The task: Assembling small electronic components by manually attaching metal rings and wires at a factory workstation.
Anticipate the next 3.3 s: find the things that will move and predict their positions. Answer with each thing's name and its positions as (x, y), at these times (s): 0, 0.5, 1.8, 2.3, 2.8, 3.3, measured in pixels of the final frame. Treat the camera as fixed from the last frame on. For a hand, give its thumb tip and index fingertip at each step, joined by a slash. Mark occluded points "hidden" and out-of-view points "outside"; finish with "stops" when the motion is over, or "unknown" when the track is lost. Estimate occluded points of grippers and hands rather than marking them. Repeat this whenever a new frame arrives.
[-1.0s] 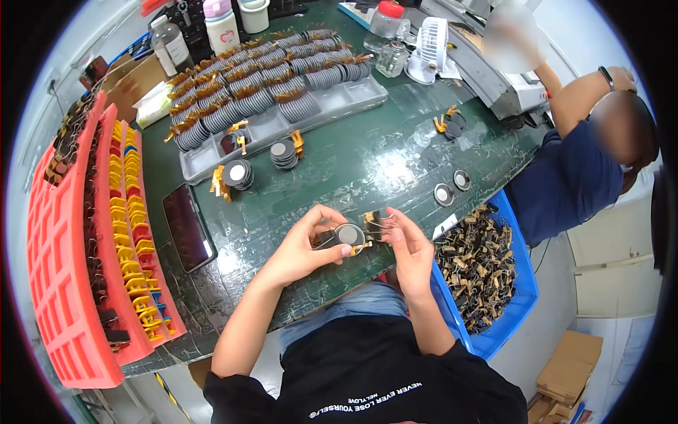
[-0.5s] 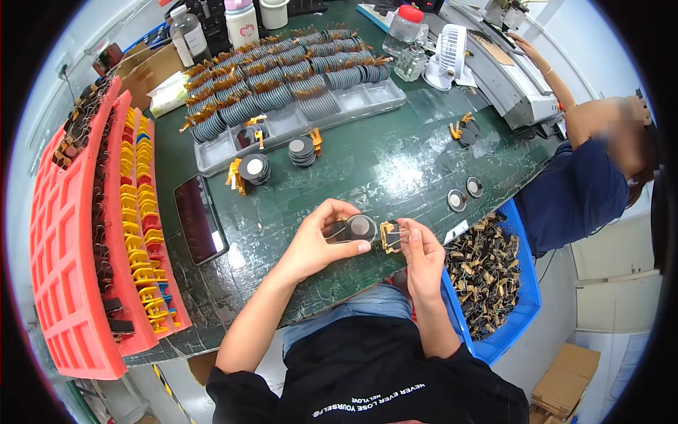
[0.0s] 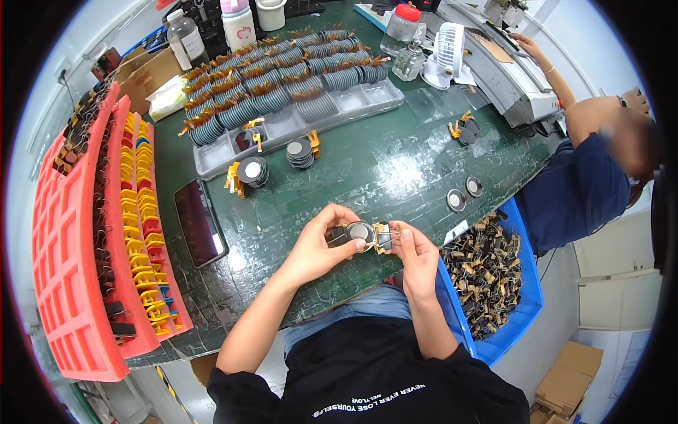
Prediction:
round gray component with attached clip: (358, 232) (359, 233) (350, 235) outside (73, 177) (39, 207)
black binder clip with yellow padding: (382, 237) (379, 238) (371, 240) outside (85, 167) (50, 195)
left hand: (363, 244)/(356, 222) (365, 244)/(357, 223) (363, 242)/(356, 228) (234, 422)/(230, 415) (68, 175)/(70, 170) (163, 275)/(152, 239)

